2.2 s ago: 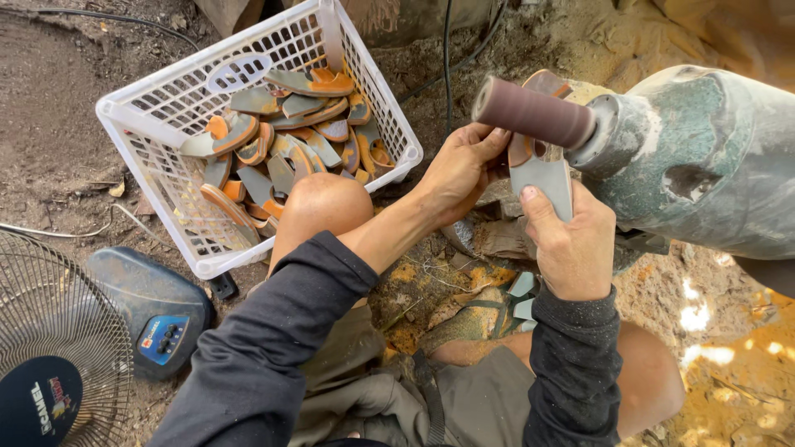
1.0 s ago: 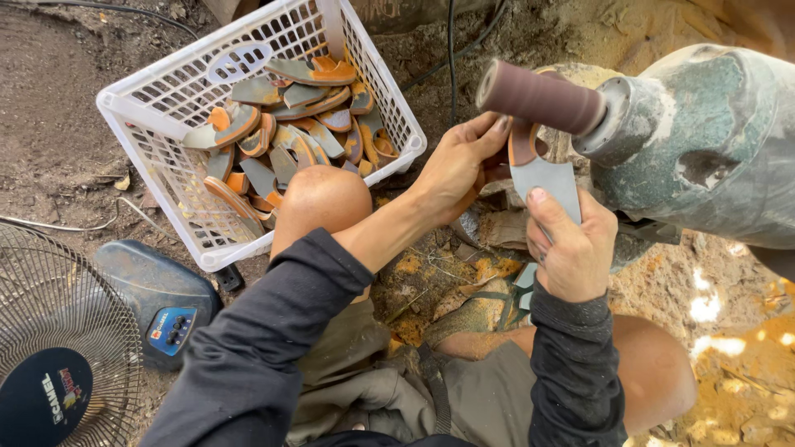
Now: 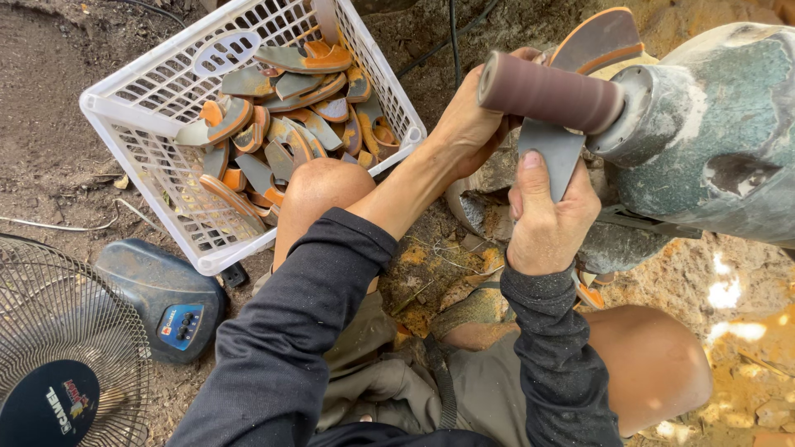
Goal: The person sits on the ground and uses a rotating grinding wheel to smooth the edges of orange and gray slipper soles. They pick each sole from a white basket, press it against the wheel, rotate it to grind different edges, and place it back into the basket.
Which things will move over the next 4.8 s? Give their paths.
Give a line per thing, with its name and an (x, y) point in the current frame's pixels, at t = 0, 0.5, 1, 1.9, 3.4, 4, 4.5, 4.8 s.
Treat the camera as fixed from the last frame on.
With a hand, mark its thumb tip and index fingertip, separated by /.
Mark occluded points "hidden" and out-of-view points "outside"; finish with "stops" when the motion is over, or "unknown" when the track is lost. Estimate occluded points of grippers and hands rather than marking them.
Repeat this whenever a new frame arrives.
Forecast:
curved gray and orange layered sole piece: (551, 134) (538, 153) (518, 193) (552, 132) (521, 161) (538, 122) (525, 144) (539, 135)
left hand: (529, 77)/(534, 54) (505, 107)/(520, 106) (480, 147)/(485, 160) (526, 72)/(535, 52) (519, 68)/(537, 82) outside (533, 43)/(557, 69) (535, 26)/(561, 38)
right hand: (534, 157)/(531, 148) (539, 194)/(536, 190) (536, 225)/(523, 215) (533, 153)/(529, 146) (538, 204)/(512, 212) (553, 143)/(525, 123) (532, 179)/(507, 155) (551, 169)/(527, 143)

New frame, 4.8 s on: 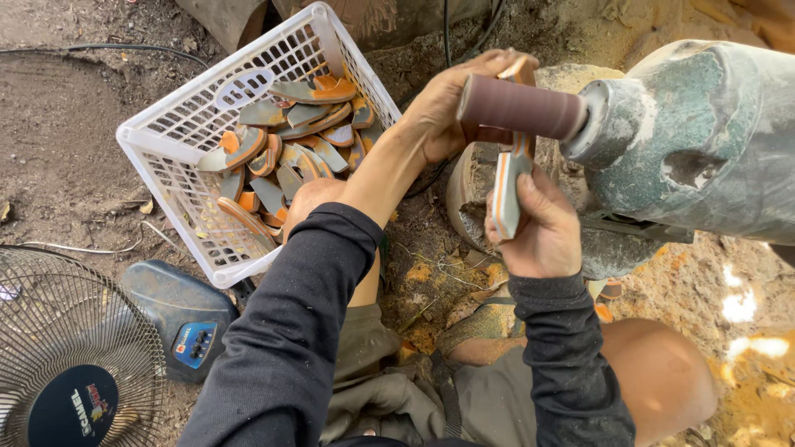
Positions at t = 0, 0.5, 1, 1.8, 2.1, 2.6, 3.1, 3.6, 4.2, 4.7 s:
curved gray and orange layered sole piece: (518, 149) (518, 141) (515, 146) (518, 151) (519, 142) (507, 157) (494, 199) (495, 197) (510, 182) (497, 194)
left hand: (505, 55)/(533, 64) (490, 36)/(520, 29) (500, 46)/(528, 47) (501, 55)/(521, 52) (494, 40)/(519, 32) (502, 69)/(516, 61) (505, 125)/(524, 135) (498, 132)/(518, 131) (515, 120)/(535, 127) (504, 126)/(519, 126)
right hand: (529, 179)/(509, 157) (539, 154)/(515, 137) (525, 170)/(507, 149) (525, 176)/(511, 152) (536, 160)/(521, 135) (503, 186)/(494, 159) (507, 209)/(475, 203) (513, 190)/(476, 200) (530, 163)/(498, 184) (512, 201)/(477, 211)

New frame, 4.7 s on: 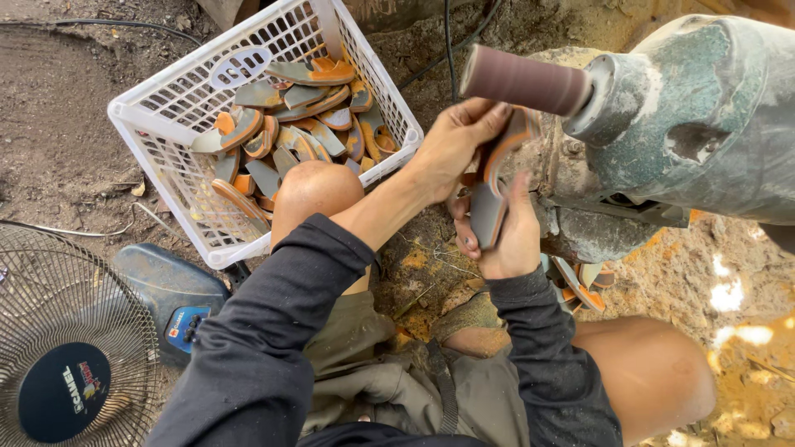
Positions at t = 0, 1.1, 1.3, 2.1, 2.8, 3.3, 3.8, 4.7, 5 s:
curved gray and orange layered sole piece: (494, 176) (551, 60) (549, 58) (546, 56) (523, 72) (529, 66) (535, 66) (493, 143) (498, 143)
left hand: (503, 108)/(517, 109) (518, 76)/(529, 72) (519, 74)/(532, 67) (502, 97)/(507, 101) (510, 107)/(517, 102) (516, 83)/(528, 68) (509, 108)/(523, 110) (445, 96)/(452, 87) (454, 91)/(463, 85)
right hand: (509, 182)/(475, 192) (483, 110)/(485, 122) (484, 106)/(484, 117) (479, 132)/(483, 138) (511, 145)/(509, 134) (512, 137)/(502, 129) (501, 151)/(496, 147) (509, 194)/(505, 178) (497, 200)/(502, 174)

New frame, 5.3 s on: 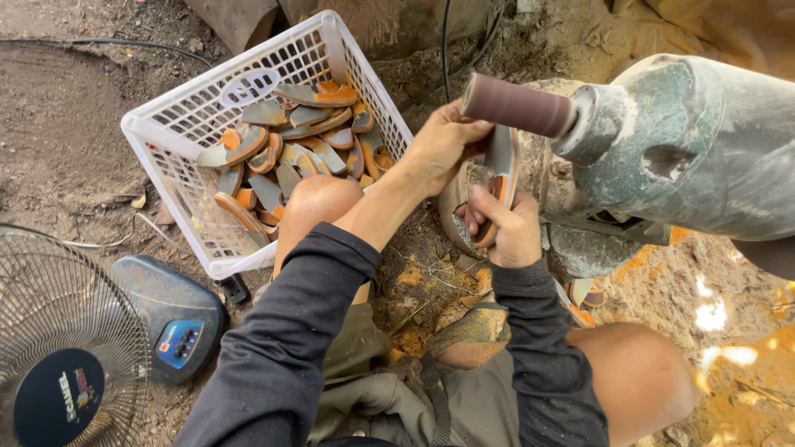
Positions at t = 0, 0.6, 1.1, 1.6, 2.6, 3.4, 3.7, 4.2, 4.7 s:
curved gray and orange layered sole piece: (503, 171) (517, 141) (519, 136) (516, 149) (521, 141) (517, 148) (518, 140) (518, 147) (512, 187)
left hand: (493, 117)/(500, 109) (508, 100)/(516, 83) (514, 95)/(518, 76) (510, 111)/(512, 108) (508, 104)/(514, 85) (507, 109)/(514, 97) (514, 99)/(522, 82) (510, 109)/(518, 101) (509, 151)/(527, 136)
right hand: (480, 186)/(486, 201) (488, 143)/(490, 162) (490, 138)/(490, 152) (487, 153)/(486, 169) (493, 146)/(491, 158) (489, 160)/(489, 176) (489, 149)/(490, 164) (490, 160)/(492, 176) (480, 209)/(481, 227)

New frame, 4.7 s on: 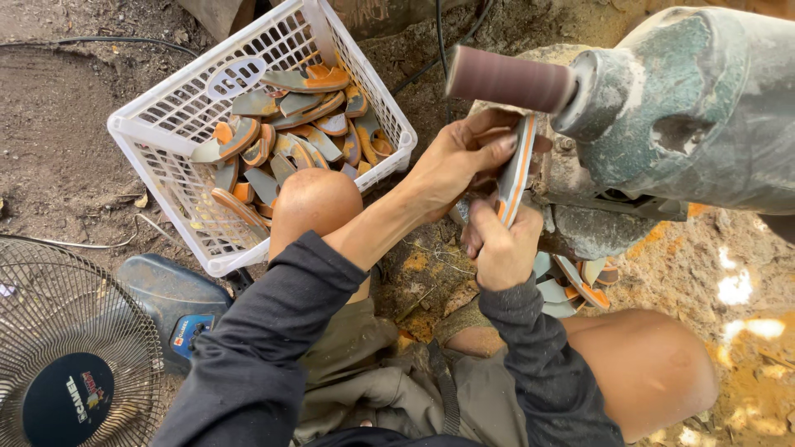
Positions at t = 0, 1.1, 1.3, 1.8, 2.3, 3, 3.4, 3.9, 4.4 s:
curved gray and orange layered sole piece: (514, 180) (511, 160) (505, 190) (506, 138) (509, 140) (511, 145) (518, 120) (508, 163) (505, 182)
left hand: (509, 142)/(528, 123) (508, 111)/(516, 103) (505, 143)/(519, 120) (494, 86)/(501, 74) (499, 89)/(507, 79) (507, 100)/(519, 96) (510, 62)/(527, 47) (500, 119)/(517, 106) (497, 121)/(514, 114)
right hand: (480, 206)/(482, 226) (481, 167)/(480, 184) (472, 200)/(473, 214) (486, 135)/(491, 158) (484, 146)/(484, 155) (490, 160)/(485, 157) (500, 134)/(501, 149) (491, 182)/(499, 193) (526, 164)/(489, 171)

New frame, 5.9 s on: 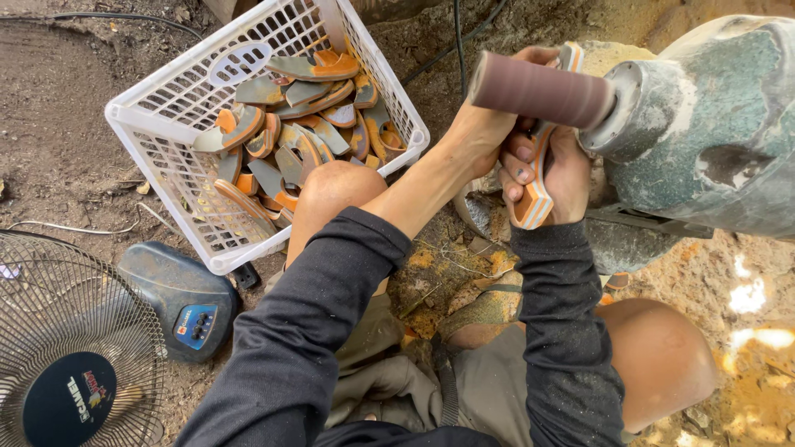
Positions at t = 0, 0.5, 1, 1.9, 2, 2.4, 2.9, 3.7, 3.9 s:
curved gray and orange layered sole piece: (543, 137) (528, 190) (532, 225) (544, 144) (545, 141) (541, 164) (536, 216) (531, 146) (529, 139)
left hand: (544, 80)/(556, 58) (540, 124)/(552, 136) (538, 166)/(568, 152) (528, 79)/(538, 73) (532, 78)/(537, 56) (533, 102)/(546, 107) (521, 157)/(546, 135) (531, 89)/(543, 76) (538, 71)/(550, 55)
right hand: (570, 111)/(533, 119) (543, 173)/(517, 174) (567, 197)/(521, 200) (562, 126)/(544, 118) (563, 121)/(543, 114) (562, 147)/(545, 142) (558, 203)/(532, 198) (550, 140)/(517, 145) (555, 125)/(519, 128)

